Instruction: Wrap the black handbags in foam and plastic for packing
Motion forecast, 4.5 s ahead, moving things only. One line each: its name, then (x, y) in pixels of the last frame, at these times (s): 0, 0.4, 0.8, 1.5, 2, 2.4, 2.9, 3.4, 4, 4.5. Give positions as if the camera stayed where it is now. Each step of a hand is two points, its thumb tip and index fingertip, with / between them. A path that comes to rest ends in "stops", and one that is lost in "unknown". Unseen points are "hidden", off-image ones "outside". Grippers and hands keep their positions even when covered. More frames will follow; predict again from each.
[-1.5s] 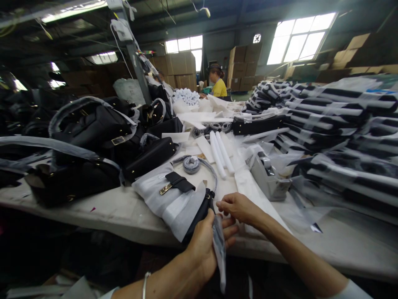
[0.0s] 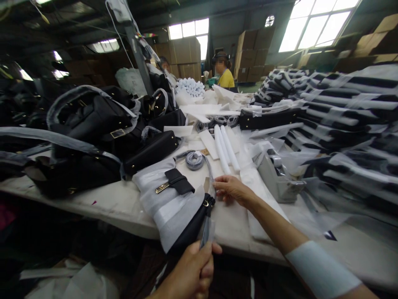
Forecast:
black handbag with gold clasp in white foam wrap: (173, 202) (156, 219) (160, 221) (167, 218) (167, 216) stops
left hand: (211, 238)/(216, 252) (171, 283)/outside (192, 266)/(201, 285) (188, 270)/(188, 290) (192, 261)/(192, 273) (190, 256)/(192, 276) (191, 259)/(192, 255) (188, 253)/(193, 257) (186, 257)/(196, 232) (195, 262)/(192, 259)
right hand: (210, 184)/(214, 185) (204, 229)/(210, 228) (193, 264)/(198, 281) (202, 237)/(201, 249) (205, 236)/(203, 251) (200, 247)/(200, 257) (200, 248)/(196, 246) (201, 254)/(194, 248) (198, 253)/(193, 249) (201, 251)/(196, 248)

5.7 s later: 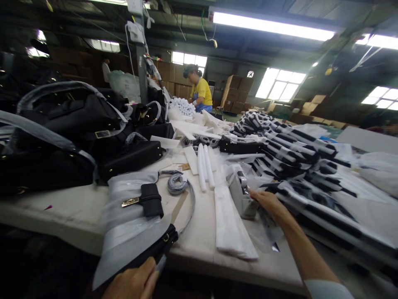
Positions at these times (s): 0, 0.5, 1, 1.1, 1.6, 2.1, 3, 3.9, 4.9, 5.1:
right hand: (249, 190)/(253, 201) (259, 188)/(260, 193) unknown

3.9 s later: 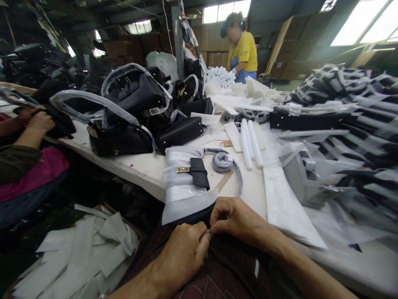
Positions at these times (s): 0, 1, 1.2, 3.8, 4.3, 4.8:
black handbag with gold clasp in white foam wrap: (189, 188) (189, 187) (189, 188) outside outside outside
left hand: (207, 234)/(208, 250) (220, 228)/(216, 244) (220, 231)/(214, 249) unknown
right hand: (213, 230)/(213, 230) (226, 238)/(222, 246) (223, 231)/(212, 246) outside unknown

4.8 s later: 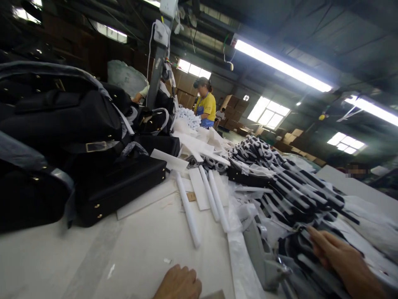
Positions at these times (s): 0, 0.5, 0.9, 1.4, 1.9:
left hand: (190, 285)/(192, 289) (233, 171)/(226, 178) (240, 160)/(235, 167) (238, 169)/(234, 173) (242, 175)/(237, 169)

